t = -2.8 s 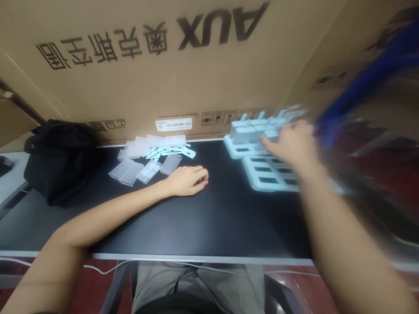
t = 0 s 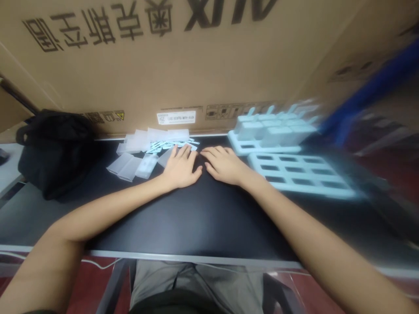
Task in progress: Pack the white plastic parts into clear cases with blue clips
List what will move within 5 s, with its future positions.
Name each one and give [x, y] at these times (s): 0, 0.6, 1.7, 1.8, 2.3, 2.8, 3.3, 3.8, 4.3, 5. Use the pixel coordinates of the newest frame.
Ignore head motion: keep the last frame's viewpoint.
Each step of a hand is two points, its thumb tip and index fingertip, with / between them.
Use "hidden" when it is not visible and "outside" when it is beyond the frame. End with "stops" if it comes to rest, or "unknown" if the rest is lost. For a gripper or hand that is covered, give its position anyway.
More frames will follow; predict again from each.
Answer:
clear plastic case: [165, 158] [165, 158] [192, 165] [189, 160] [188, 158] [187, 164] [188, 168] [189, 167] [190, 167] [186, 167]
blue slotted lid: hidden [209, 163] [206, 168] [205, 169] [210, 154] [195, 163] [194, 166] [203, 174] [204, 155] [199, 155]
left hand: [201, 167]/[197, 156] [204, 172]/[207, 170] [206, 171]/[207, 162] [205, 166]/[201, 155] [207, 172]/[198, 146] [208, 180]/[202, 154] [204, 172]/[201, 169] [202, 180]/[209, 173] [202, 160]/[204, 155] [206, 167]/[203, 153]
right hand: [206, 163]/[200, 155] [212, 160]/[206, 158] [210, 172]/[206, 161] [205, 173]/[200, 156] [207, 156]/[213, 156] [196, 160]/[200, 153] [196, 165]/[200, 162] [209, 167]/[208, 166] [210, 164]/[210, 164] [206, 159]/[207, 158]

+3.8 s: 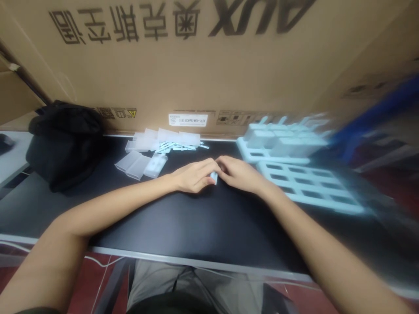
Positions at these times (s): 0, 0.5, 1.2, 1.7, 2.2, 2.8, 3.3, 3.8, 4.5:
clear plastic case: [208, 170] [208, 170] [209, 169] [211, 169] [212, 168] [210, 169] [213, 162] [216, 161] hidden
blue slotted lid: [214, 177] [216, 159] [214, 159] [217, 160] [216, 160] [217, 166] [216, 154] [215, 154] hidden
blue plastic stick: hidden hidden hidden hidden hidden hidden [232, 130] [218, 146] hidden
left hand: [215, 183]/[220, 177] [215, 163]/[216, 159] [217, 171]/[215, 156] [217, 172]/[213, 157] [217, 171]/[209, 161] [218, 175]/[219, 170] [215, 170]/[216, 150] [213, 171]/[209, 164] [214, 173]/[213, 172]
right hand: [218, 171]/[217, 170] [220, 167]/[219, 168] [219, 163]/[220, 161] [221, 166]/[221, 163] [226, 157]/[221, 160] [206, 148]/[200, 145] [220, 141]/[220, 143] [207, 161]/[213, 148] unknown

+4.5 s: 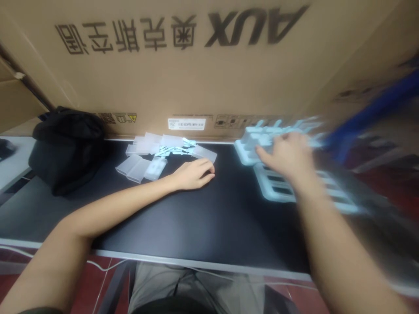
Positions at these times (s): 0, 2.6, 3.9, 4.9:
clear plastic case: [206, 154] [204, 177] [203, 187] [212, 170]
blue slotted lid: hidden hidden [191, 147] [233, 135]
left hand: [213, 175]/[212, 175] [205, 180]/[206, 171] [214, 201]/[210, 187] [209, 178]/[215, 172]

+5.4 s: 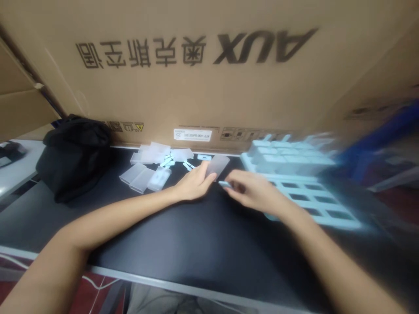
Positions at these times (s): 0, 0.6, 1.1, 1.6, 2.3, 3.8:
clear plastic case: [217, 166] [224, 178] [232, 175] [220, 182] [216, 180] [199, 163]
blue slotted lid: [225, 184] [218, 187] [214, 190] [214, 191] [214, 193] [215, 164]
blue plastic stick: hidden hidden [210, 165] [210, 165] [210, 165] [235, 163]
left hand: [215, 174]/[214, 171] [217, 190]/[214, 175] [214, 197]/[216, 184] [218, 200]/[214, 178] [215, 196]/[215, 182] [208, 170]/[197, 154]
right hand: [227, 187]/[229, 189] [230, 178]/[227, 173] [237, 174]/[232, 167] [226, 178]/[216, 168] [225, 181]/[212, 167] [230, 165]/[233, 163]

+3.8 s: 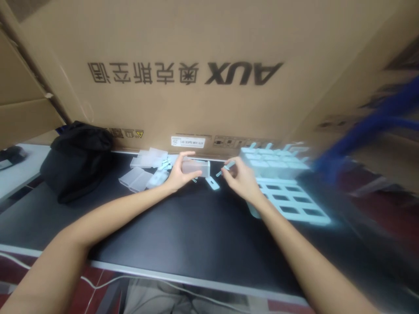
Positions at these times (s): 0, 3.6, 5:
clear plastic case: [195, 167] hidden [306, 183]
blue slotted lid: [209, 168] hidden [308, 178]
blue plastic stick: [226, 167] hidden [314, 172]
blue slotted lid: [212, 183] [212, 183] [209, 191]
left hand: [203, 174]/[193, 159] [208, 165]/[206, 165] [208, 198]/[209, 182]
right hand: [222, 169]/[224, 168] [254, 162]/[266, 147] [226, 179]/[225, 170]

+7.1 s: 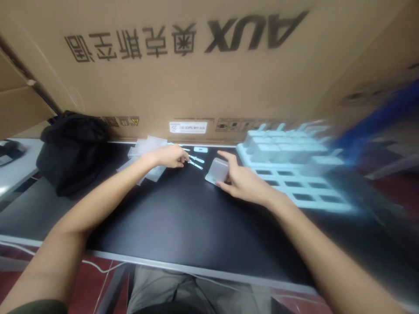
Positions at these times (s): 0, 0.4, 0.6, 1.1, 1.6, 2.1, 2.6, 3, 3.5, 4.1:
clear plastic case: [218, 170] [217, 171] [217, 172] [222, 173] [223, 173] [226, 170] [225, 174] [226, 180] [226, 181] [232, 175]
blue slotted lid: [212, 181] [211, 181] [211, 181] [216, 181] [218, 182] [217, 180] [220, 176] [215, 177] [215, 179] [218, 171]
clear plastic case: [155, 173] [157, 171] [166, 178] [178, 168] [188, 167] [194, 162] [177, 179] [174, 177] [171, 176] [168, 173]
blue slotted lid: hidden [158, 170] [166, 177] [178, 172] [186, 171] [204, 177] stops
blue slotted lid: hidden hidden hidden hidden hidden [212, 162] [230, 153] stops
blue plastic stick: [194, 164] [194, 164] [194, 164] [194, 164] [194, 164] [194, 164] [194, 164] [197, 163] [201, 163] [206, 155]
left hand: [181, 165]/[188, 165] [158, 169]/[163, 159] [166, 176]/[171, 168] [178, 169]/[175, 165] [194, 159]/[191, 158] [200, 161]/[209, 169] [181, 170]/[183, 174] [197, 180]/[198, 179] [195, 170]/[196, 172] [211, 152]/[210, 153]
right hand: [220, 181]/[217, 155] [220, 182]/[211, 156] [219, 183]/[211, 158] [221, 180]/[218, 163] [221, 178]/[217, 160] [224, 173]/[226, 158] [218, 180]/[218, 165] [222, 187]/[219, 174] [223, 189]/[222, 179] [226, 184]/[228, 172]

